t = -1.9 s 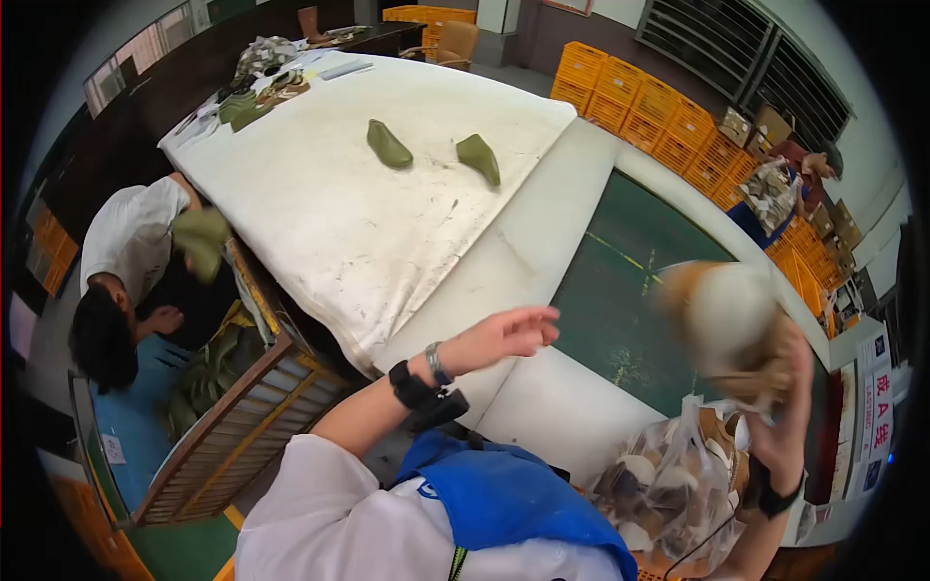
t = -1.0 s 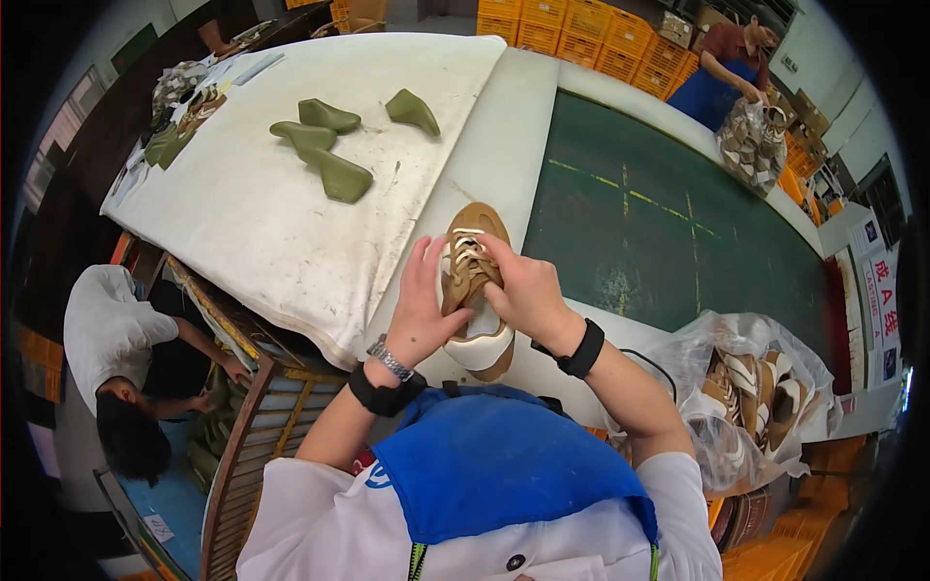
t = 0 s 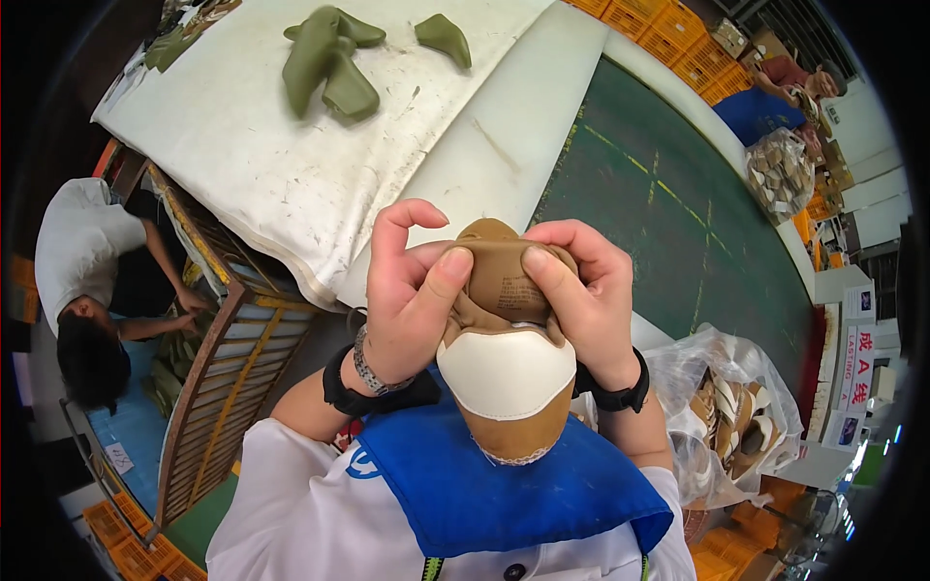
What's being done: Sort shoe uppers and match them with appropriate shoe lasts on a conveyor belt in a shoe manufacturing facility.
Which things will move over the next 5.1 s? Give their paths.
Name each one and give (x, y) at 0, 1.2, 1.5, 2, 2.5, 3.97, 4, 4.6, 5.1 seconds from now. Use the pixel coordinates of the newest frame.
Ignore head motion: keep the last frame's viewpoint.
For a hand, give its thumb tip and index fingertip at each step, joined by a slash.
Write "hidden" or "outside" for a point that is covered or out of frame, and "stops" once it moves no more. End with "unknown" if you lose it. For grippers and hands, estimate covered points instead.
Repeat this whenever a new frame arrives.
tan and white shoe upper: (504, 341) (481, 232) (481, 234) (490, 242) (490, 242) (528, 205) (534, 197) (643, 187) (659, 193)
green shoe last: (349, 87) (349, 87) (405, 48) (539, 92) (612, 179) (663, 261) stops
green shoe last: hidden hidden hidden hidden hidden hidden hidden (389, 91) (427, 136)
left hand: (459, 258)/(437, 220) (440, 191)/(446, 164) (420, 90)/(408, 72) (502, 145)/(499, 133) (549, 219)/(563, 196) (491, 210)/(501, 185) (499, 204)/(509, 179) (490, 227)/(501, 205) (408, 171)/(407, 118)
right hand: (527, 257)/(519, 248) (497, 257)/(487, 227) (500, 264)/(497, 234) (542, 191)/(545, 184) (555, 219)/(593, 212) (568, 223)/(569, 211) (546, 227)/(547, 213) (639, 206)/(642, 199) (618, 219)/(625, 203)

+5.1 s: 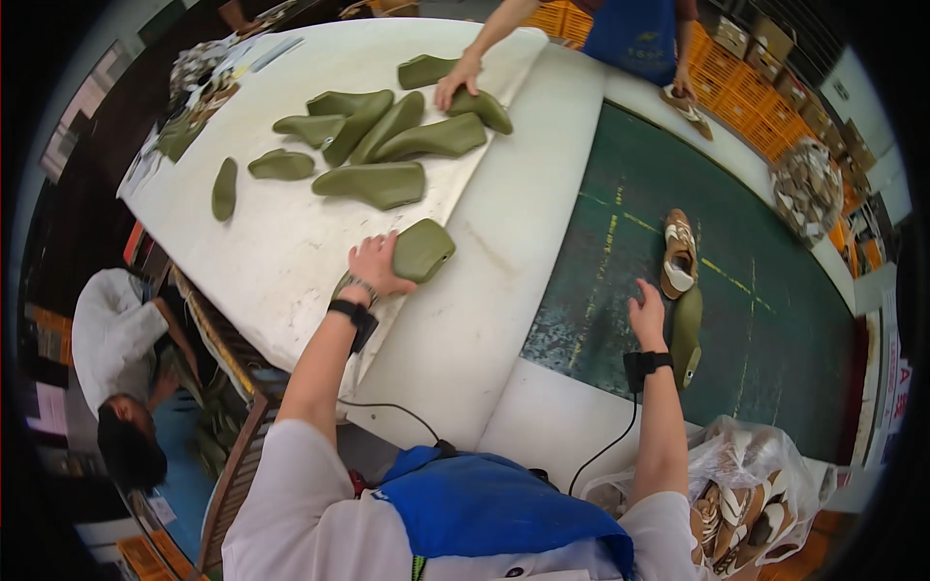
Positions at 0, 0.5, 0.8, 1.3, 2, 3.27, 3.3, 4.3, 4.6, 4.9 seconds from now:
green shoe last: (413, 256) (444, 344) (505, 359) (588, 295) (629, 312) stops
tan and white shoe upper: hidden hidden hidden hidden (735, 522) (653, 405) (645, 403) (435, 367) (524, 312) (607, 238)
left hand: (403, 288)/(394, 230) (448, 361)/(464, 296) (473, 358)/(498, 320) (470, 432)/(489, 407) (560, 505)/(595, 502) (607, 428)/(627, 402) (597, 428)/(621, 402) (424, 372)/(425, 332) (503, 345)/(502, 302) (451, 337)/(450, 304)
right hand: (632, 301)/(639, 281) (507, 367)/(492, 325) (521, 367)/(541, 350) (577, 324)/(592, 326) (723, 549)/(734, 543) (736, 507)/(747, 469) (717, 509)/(733, 468) (458, 385)/(459, 357) (504, 377)/(514, 358) (591, 270)/(598, 259)

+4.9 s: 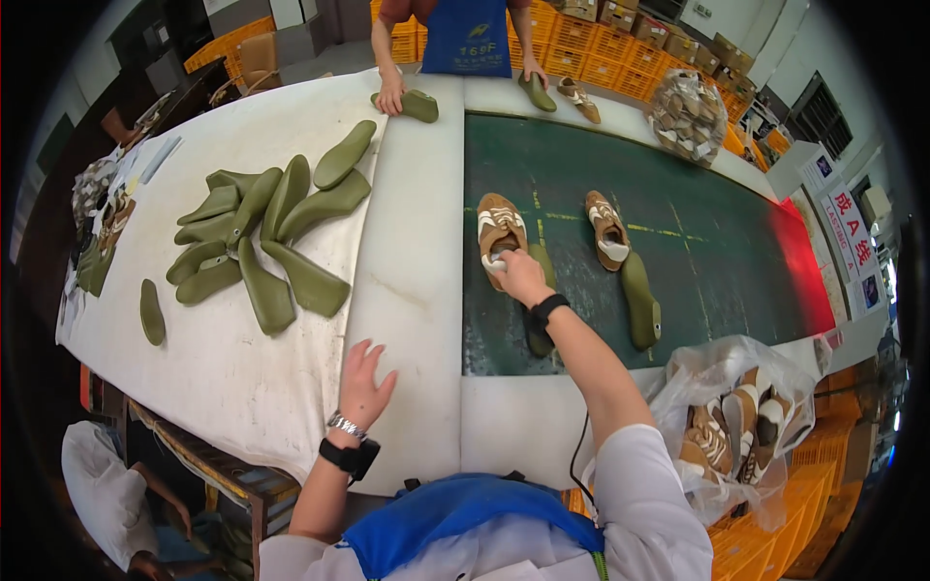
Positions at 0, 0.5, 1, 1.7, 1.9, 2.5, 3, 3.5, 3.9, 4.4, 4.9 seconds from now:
tan and white shoe upper: (501, 240) (511, 206) stops
green shoe last: (266, 290) (270, 277) (316, 355) (399, 326) (386, 272) (398, 204) stops
green shoe last: (308, 280) (308, 280) (308, 280) (312, 262) (324, 260) (368, 214) (360, 209) (370, 222) (389, 354) (395, 385) (399, 371)
green shoe last: (411, 105) (411, 105) (411, 105) (411, 105) (411, 105) (435, 195) (436, 223) (440, 227) (425, 335) (453, 360) (490, 390)
left hand: (392, 377)/(380, 349) (302, 307)/(259, 287) (317, 378)/(306, 365) (353, 285)/(310, 264) (356, 279)/(309, 264) (400, 232)/(363, 210) (420, 227)/(388, 209) (386, 241)/(353, 223) (406, 391)/(371, 337) (413, 404)/(398, 359) (442, 449)/(439, 407)
right hand: (497, 273)/(500, 260) (500, 286)/(499, 267) (411, 358)/(403, 337) (412, 369)/(424, 327) (400, 307)/(409, 272) (430, 229)/(443, 199) (438, 256)/(446, 221) (436, 258)/(445, 222) (422, 402)/(428, 352) (438, 407)/(439, 372) (444, 187)/(452, 174)

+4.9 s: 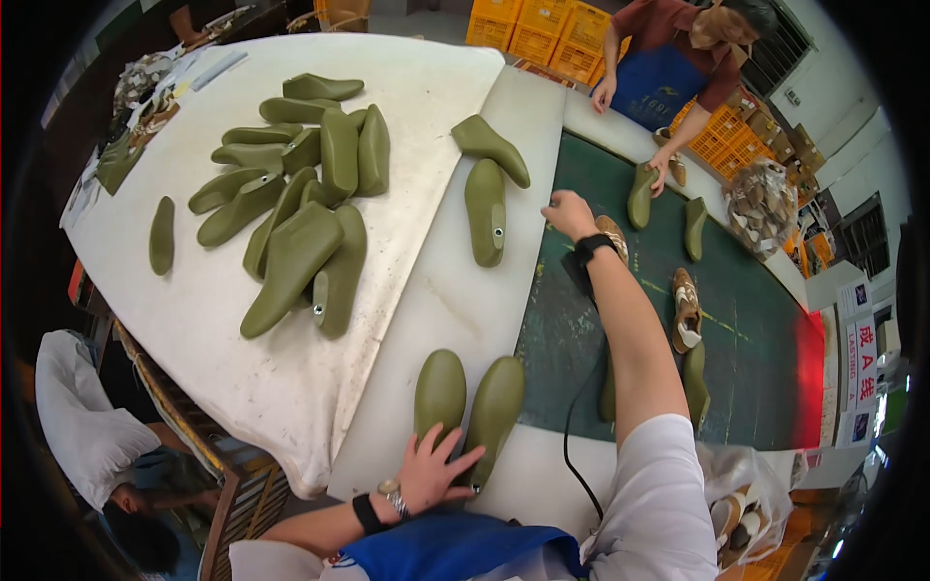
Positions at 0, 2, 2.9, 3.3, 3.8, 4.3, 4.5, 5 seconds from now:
green shoe last: (494, 418) (494, 418) (494, 418) (494, 418) (532, 379) (558, 342) (581, 385) (581, 385)
left hand: (470, 492)/(481, 451) (127, 472)/(98, 402) (131, 522)/(112, 443) (461, 476)/(473, 434) (482, 476)/(487, 433) (476, 471)/(484, 431) (465, 461)/(475, 420) (465, 452)/(479, 408)

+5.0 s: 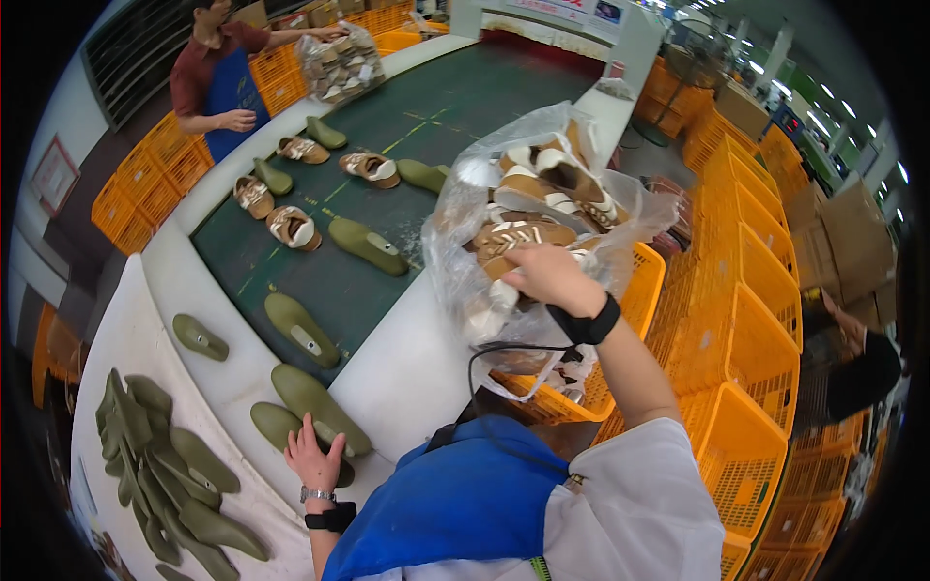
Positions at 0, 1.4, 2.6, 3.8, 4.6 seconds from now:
green shoe last: (301, 328) (301, 328) (301, 328) (327, 285) (323, 274)
tan and white shoe upper: (523, 244) (343, 374) (282, 289) (271, 275) (271, 275)
left hand: (341, 441)/(304, 417) (314, 373)/(346, 352) (378, 416)/(333, 405) (377, 411)/(348, 402) (368, 420)/(338, 407)
right hand: (508, 275)/(510, 258) (375, 372)/(347, 348) (302, 307)/(295, 297) (342, 308)/(331, 289) (355, 308)/(343, 298)

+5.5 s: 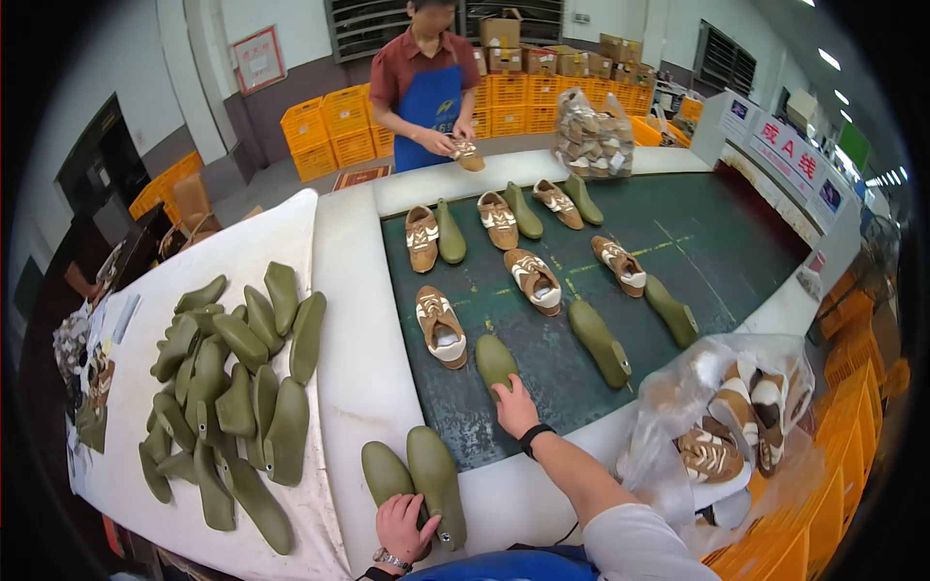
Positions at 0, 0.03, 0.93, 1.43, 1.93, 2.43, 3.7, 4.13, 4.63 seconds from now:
left hand: (438, 518)/(419, 499) (436, 517)/(419, 499) (415, 519)/(406, 503) (411, 522)/(407, 509) (402, 522)/(405, 512) (397, 523)/(399, 515) (446, 494)/(420, 473) (318, 418)/(293, 394) (294, 443)/(261, 400)
right hand: (500, 405)/(494, 388) (501, 405)/(495, 387) (423, 531)/(412, 487) (422, 534)/(409, 501) (408, 523)/(409, 503) (407, 524)/(403, 502) (462, 514)/(461, 485) (442, 543)/(441, 498) (447, 553)/(454, 509)

